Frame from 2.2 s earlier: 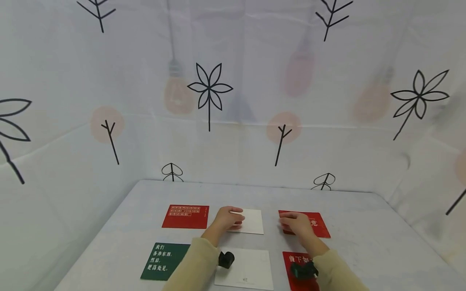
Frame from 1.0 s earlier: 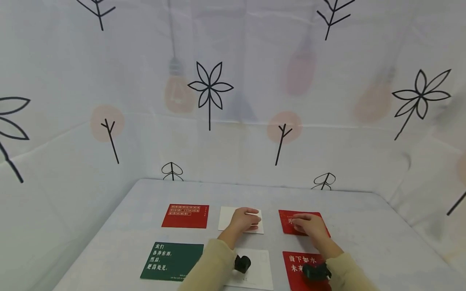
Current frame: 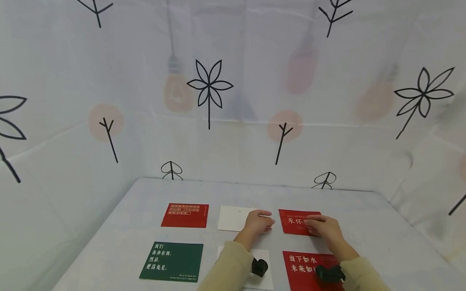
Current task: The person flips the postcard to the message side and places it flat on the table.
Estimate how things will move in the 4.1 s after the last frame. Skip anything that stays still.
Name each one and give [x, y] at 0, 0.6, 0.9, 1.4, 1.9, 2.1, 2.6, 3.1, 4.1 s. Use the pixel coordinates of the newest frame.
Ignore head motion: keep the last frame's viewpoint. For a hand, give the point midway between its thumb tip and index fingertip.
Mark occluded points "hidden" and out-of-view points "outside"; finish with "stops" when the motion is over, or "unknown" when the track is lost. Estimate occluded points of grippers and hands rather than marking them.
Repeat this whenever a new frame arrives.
left hand: [280, 220] [286, 218] [288, 218] [288, 216] [289, 216] [289, 216] [291, 217] [291, 216] [291, 211]
right hand: [316, 220] [324, 220] [326, 218] [331, 214] [336, 218] [335, 219] [334, 221] [337, 218] [343, 213]

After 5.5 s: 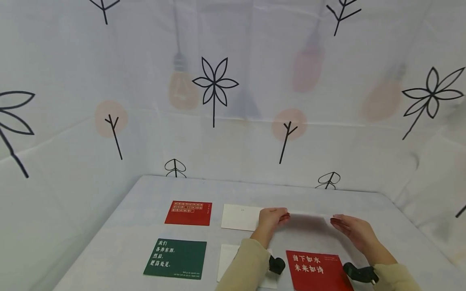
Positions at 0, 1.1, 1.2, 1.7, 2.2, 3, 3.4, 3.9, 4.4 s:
red postcard with one line of large characters and a white back: [311, 214] [311, 217] [311, 217] [310, 218] [307, 221] [306, 224] stops
left hand: [294, 211] [294, 214] [295, 214] [295, 218] [293, 224] [292, 227] stops
right hand: [343, 217] [342, 219] [342, 219] [341, 221] [338, 225] [336, 229] [336, 230] [338, 229] [342, 232]

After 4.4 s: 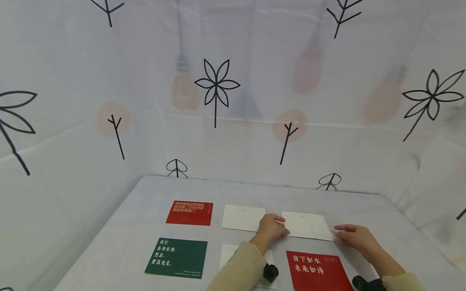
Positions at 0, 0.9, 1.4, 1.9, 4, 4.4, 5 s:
red postcard with two lines of large characters and a white back: [318, 272] [318, 272] [318, 272] [318, 272] [321, 267] [321, 263] [321, 259]
left hand: [294, 229] [295, 236] [295, 242] [299, 247] [302, 256] [303, 254] [302, 251]
right hand: [342, 233] [346, 244] [347, 251] [351, 261] unknown

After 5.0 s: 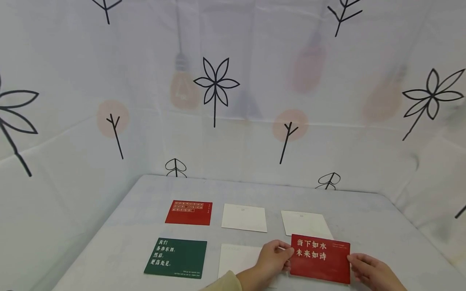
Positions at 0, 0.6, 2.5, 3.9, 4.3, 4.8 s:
red postcard with two lines of large characters and a white back: [320, 259] [323, 256] [322, 261] [319, 269] stops
left hand: [301, 250] [302, 251] [299, 254] [298, 264] stops
right hand: [355, 258] [356, 256] [355, 262] [353, 271] [352, 274] [352, 275]

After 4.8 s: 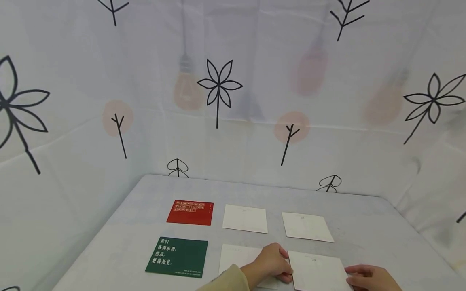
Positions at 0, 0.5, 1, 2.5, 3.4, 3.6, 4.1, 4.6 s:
left hand: [297, 268] [298, 266] [291, 256] [237, 231] [216, 226] [211, 224] [198, 219] [190, 216]
right hand: [352, 278] [354, 275] [339, 265] [299, 239] [279, 232] [273, 231] [262, 228] [249, 225]

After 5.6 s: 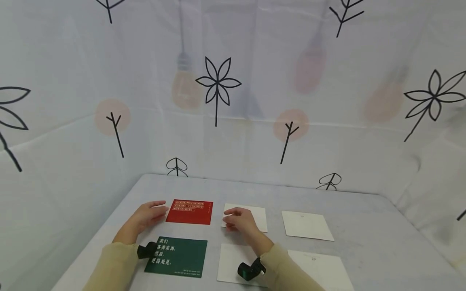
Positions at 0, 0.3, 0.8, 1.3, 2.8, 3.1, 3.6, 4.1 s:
red postcard with small boxed characters and a white back: [190, 212] [190, 212] [190, 212] [190, 212] [189, 203] stops
right hand: [230, 217] [226, 213] [222, 209] [219, 209] [217, 206] [217, 204] [216, 206] [214, 207]

